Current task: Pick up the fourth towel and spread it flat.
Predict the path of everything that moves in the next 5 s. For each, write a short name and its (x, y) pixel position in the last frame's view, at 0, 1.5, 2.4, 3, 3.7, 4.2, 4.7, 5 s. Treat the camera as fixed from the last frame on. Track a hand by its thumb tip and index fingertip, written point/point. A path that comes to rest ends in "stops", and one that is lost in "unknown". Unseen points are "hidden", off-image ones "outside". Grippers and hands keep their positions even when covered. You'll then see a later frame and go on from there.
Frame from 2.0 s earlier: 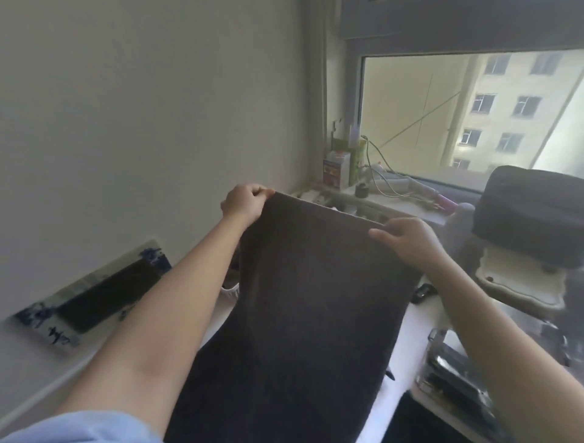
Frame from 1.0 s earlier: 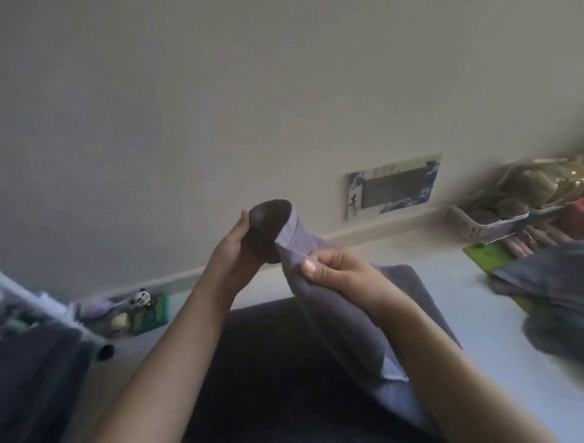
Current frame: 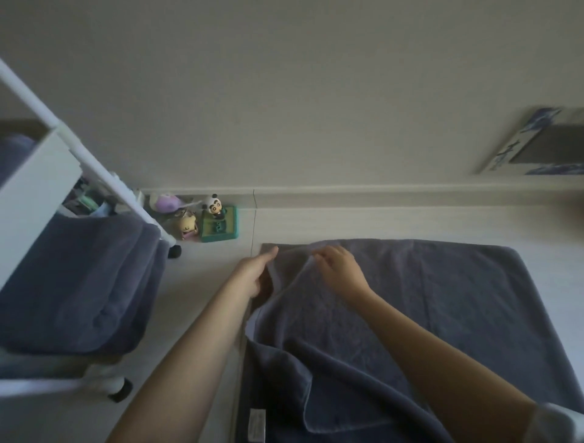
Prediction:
gray towel: (401, 343) (377, 332) (397, 335) (413, 347) (411, 384) (407, 383) (404, 384) (403, 380)
left hand: (279, 251)/(280, 257) (313, 267)/(296, 242) (317, 270)/(303, 253) (303, 371)/(261, 344) (265, 434)/(268, 416) outside (243, 438)/(235, 427) outside/(247, 407)
right hand: (318, 254)/(312, 251) (378, 252)/(399, 256) (449, 274)/(445, 260) (384, 385)/(378, 367) (405, 424)/(410, 418) (393, 436)/(401, 427) (392, 440)/(398, 430) outside/(397, 435)

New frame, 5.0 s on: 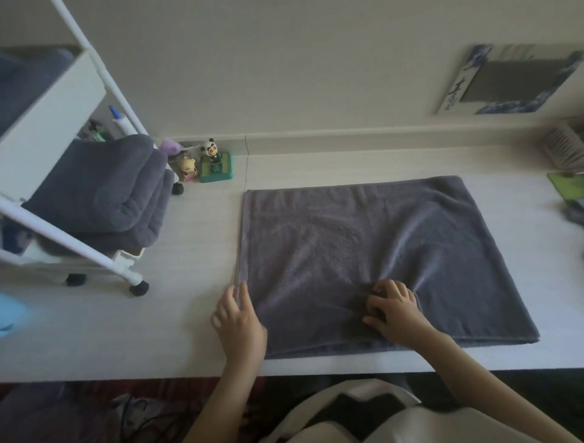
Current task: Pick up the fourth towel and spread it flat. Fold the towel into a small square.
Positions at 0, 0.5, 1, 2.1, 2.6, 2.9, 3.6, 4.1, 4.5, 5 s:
gray towel: (370, 263) (362, 254) (363, 241) (355, 238) (361, 239) (363, 235) (372, 237) stops
left hand: (253, 334)/(246, 295) (320, 278)/(305, 256) (345, 312)/(338, 300) (386, 281)/(382, 259) (382, 276)/(376, 254) (382, 275)/(377, 251) (419, 270)/(403, 242) (374, 221)/(362, 206) stops
right hand: (362, 315)/(367, 309) (378, 308)/(379, 287) (371, 316)/(373, 302) (426, 297)/(438, 296) (502, 287)/(521, 301) (519, 303)/(515, 289) (474, 277)/(487, 260) (395, 229)/(386, 215) (450, 209)/(458, 196) (425, 186)/(430, 172)

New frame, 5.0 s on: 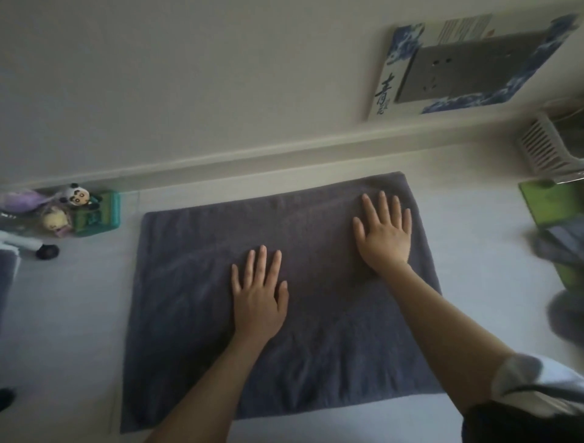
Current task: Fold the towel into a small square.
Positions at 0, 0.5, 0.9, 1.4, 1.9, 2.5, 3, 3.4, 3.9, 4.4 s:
gray towel: (292, 297) (292, 297) (292, 297) (279, 304) (309, 321) (335, 298) (304, 293) (293, 296) (281, 313) (288, 300)
left hand: (283, 281)/(273, 254) (255, 283)/(248, 259) (168, 314)/(157, 294) (151, 318)/(137, 320) (194, 297)/(183, 268) (298, 301)/(299, 277) (280, 328)/(270, 313) (254, 296)/(244, 272) (230, 330)/(213, 330) (226, 292)/(218, 287)
right hand: (353, 220)/(362, 197) (289, 284)/(293, 259) (282, 288)/(290, 259) (210, 353)/(207, 335) (244, 342)/(233, 329) (316, 337)/(335, 331) (340, 299)/(346, 279) (328, 288)/(336, 281) (313, 302)/(333, 294) (340, 283)/(345, 270)

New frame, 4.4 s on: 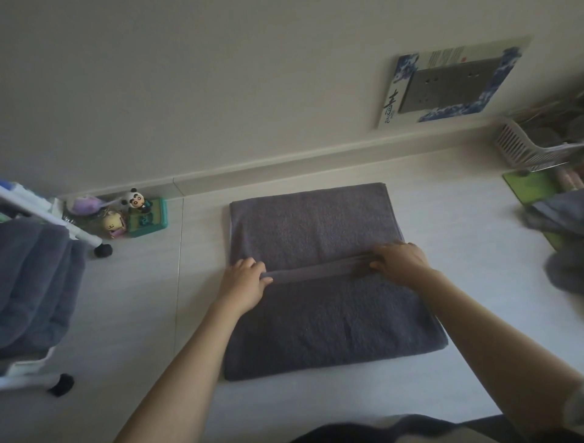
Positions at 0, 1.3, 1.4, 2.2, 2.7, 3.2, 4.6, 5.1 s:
gray towel: (324, 279) (322, 278) (322, 279) (320, 300) (313, 278) (309, 276) (332, 268) (388, 265)
left hand: (270, 273)/(261, 271) (314, 378)/(307, 356) (312, 368)/(306, 354) (282, 299)/(278, 298) (276, 233)/(273, 238) (299, 267)/(295, 242) (258, 238)/(240, 238) (393, 221)/(364, 209)
right hand: (370, 256)/(372, 248) (355, 369)/(351, 350) (354, 361)/(352, 347) (378, 328)/(378, 305) (354, 230)/(361, 222) (318, 258)/(322, 239) (304, 245)/(303, 233) (427, 247)/(406, 254)

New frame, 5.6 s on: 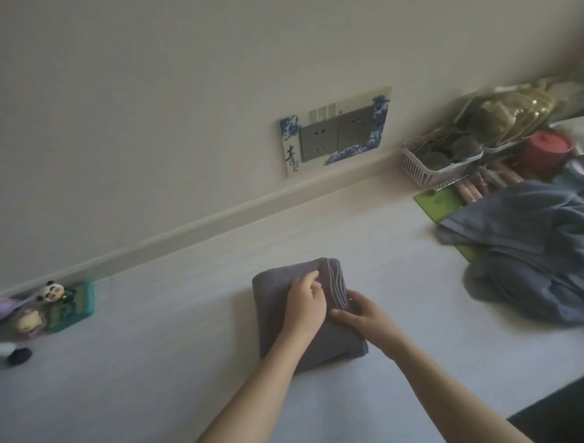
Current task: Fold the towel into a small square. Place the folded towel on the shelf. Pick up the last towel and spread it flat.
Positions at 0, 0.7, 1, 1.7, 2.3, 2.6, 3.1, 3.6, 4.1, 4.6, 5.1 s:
gray towel: (310, 315) (311, 315) (304, 316) (140, 372) outside outside outside outside outside stops
left hand: (315, 281)/(317, 270) (305, 308)/(294, 283) (278, 321)/(256, 311) (86, 409)/(113, 390) outside outside outside unknown
right hand: (332, 309)/(331, 298) (325, 310)/(335, 277) (326, 325)/(347, 299) (150, 409)/(166, 351) outside outside outside outside outside (363, 267)/(354, 265) (555, 245)/(547, 242)

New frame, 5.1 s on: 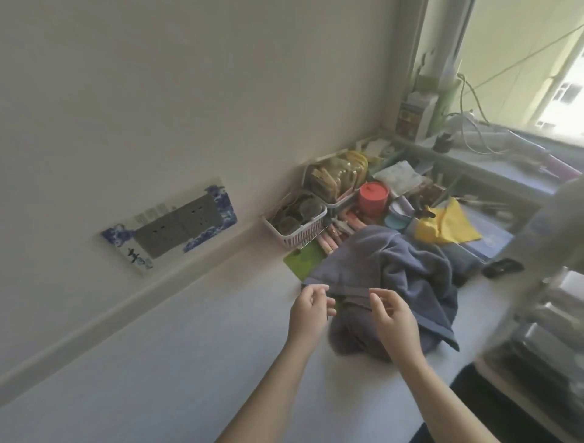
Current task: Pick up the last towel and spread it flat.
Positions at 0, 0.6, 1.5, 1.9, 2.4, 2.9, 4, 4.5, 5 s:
gray towel: (392, 279) (383, 282) (405, 292) (279, 335) outside hidden outside outside outside
left hand: (321, 289)/(332, 289) (382, 287)/(374, 280) (316, 272)/(316, 275) (67, 310)/(67, 319) outside unknown
right hand: (372, 295)/(369, 292) (410, 286)/(399, 281) (341, 272)/(342, 270) (239, 301)/(263, 298) outside/(38, 342) unknown

